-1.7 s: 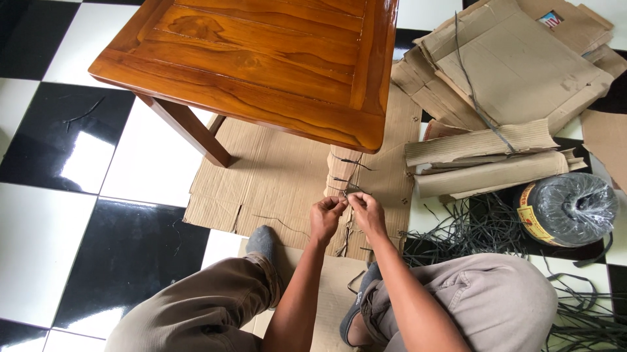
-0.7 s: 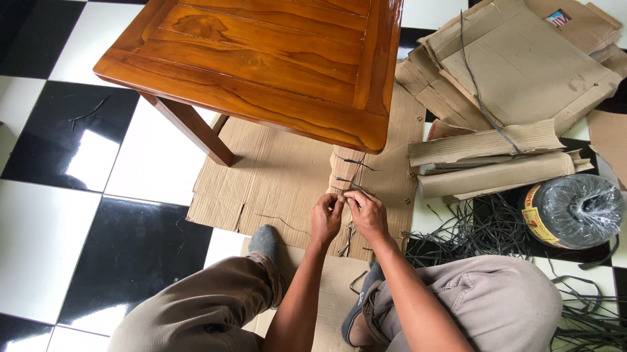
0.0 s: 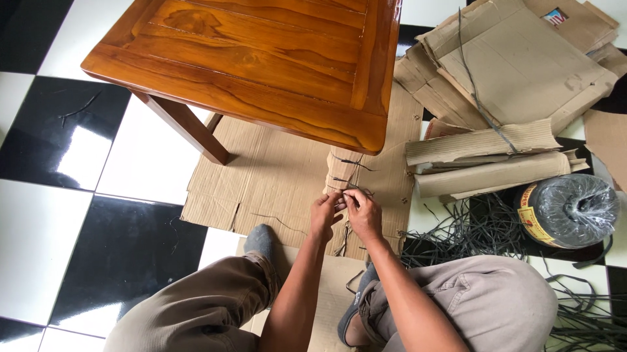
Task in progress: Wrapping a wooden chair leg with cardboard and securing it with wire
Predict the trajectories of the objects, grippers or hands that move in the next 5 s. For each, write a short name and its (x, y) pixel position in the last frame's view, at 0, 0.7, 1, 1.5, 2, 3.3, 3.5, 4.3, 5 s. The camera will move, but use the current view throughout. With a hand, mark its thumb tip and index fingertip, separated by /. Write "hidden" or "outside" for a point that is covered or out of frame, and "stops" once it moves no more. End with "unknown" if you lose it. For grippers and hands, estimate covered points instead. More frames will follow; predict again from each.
left hand: (339, 194)/(341, 196) (340, 193)/(342, 196) (340, 194)/(341, 196) (341, 201)/(339, 195) (338, 197)/(338, 196) (345, 193)/(345, 192) (344, 195)/(344, 194) (353, 232)/(351, 233) (360, 229)/(359, 229)
right hand: (346, 197)/(344, 194) (347, 196)/(344, 193) (347, 196)/(342, 194) (348, 200)/(343, 196) (350, 198)/(349, 195) (347, 206)/(348, 209) (347, 211)/(348, 213) (408, 231)/(402, 228) (389, 228)/(384, 224)

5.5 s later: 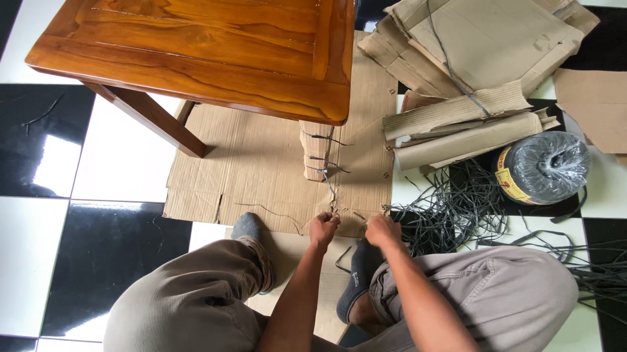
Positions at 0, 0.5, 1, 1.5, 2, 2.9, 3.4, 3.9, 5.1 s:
black plastic tie string: (364, 224) (355, 209) (332, 193) (347, 149) (330, 157) (317, 174) (323, 186) (324, 190) (316, 178)
left hand: (338, 218)/(339, 221) (356, 203)/(355, 205) (314, 186)/(313, 189) (299, 163)/(296, 162) (304, 147)/(314, 133) (307, 181)/(307, 184) (323, 191)/(320, 190) (322, 193)/(321, 191) (314, 183)/(315, 186)
right hand: (368, 226)/(372, 229) (356, 212)/(356, 204) (351, 202)/(353, 205) (356, 162)/(359, 166) (325, 149)/(326, 150) (325, 183)/(325, 186) (325, 193)/(324, 194) (321, 200)/(322, 204) (321, 182)/(318, 182)

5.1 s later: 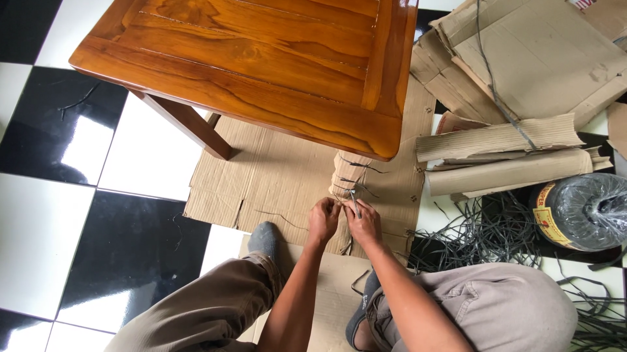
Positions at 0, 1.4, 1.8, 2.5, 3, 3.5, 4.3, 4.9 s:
left hand: (338, 206)/(338, 209) (344, 205)/(340, 201) (344, 207)/(343, 198) (337, 207)/(336, 206) (333, 203)/(333, 205) (344, 210)/(346, 215) (347, 209)/(346, 209) (349, 213)/(348, 211)
right hand: (347, 207)/(343, 207) (348, 204)/(348, 202) (347, 206)/(344, 202) (357, 204)/(355, 203) (358, 197)/(363, 195) (359, 192)/(364, 194) (351, 213)/(348, 213) (348, 205)/(347, 206)

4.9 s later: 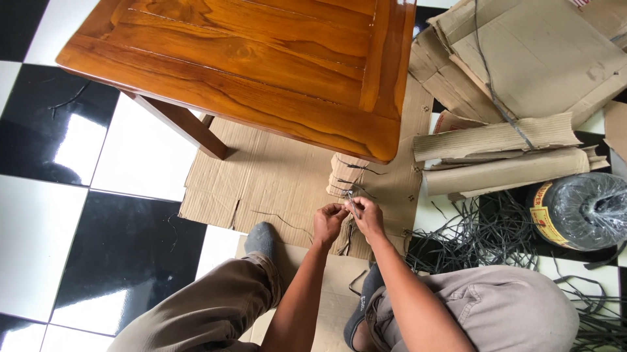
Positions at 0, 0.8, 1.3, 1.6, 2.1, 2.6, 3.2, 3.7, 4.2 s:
left hand: (348, 211)/(347, 210) (342, 207)/(341, 206) (342, 200)/(343, 202) (342, 199)/(343, 203) (341, 200)/(345, 204) (343, 200)/(341, 199) (342, 200)/(342, 200) (338, 196)/(341, 200) (349, 200)/(348, 202)
right hand: (347, 203)/(346, 205) (350, 204)/(344, 199) (348, 200)/(347, 196) (349, 201)/(347, 199) (350, 201)/(346, 197) (349, 202)/(345, 198) (349, 203)/(347, 199) (355, 201)/(358, 200) (353, 206)/(352, 203)

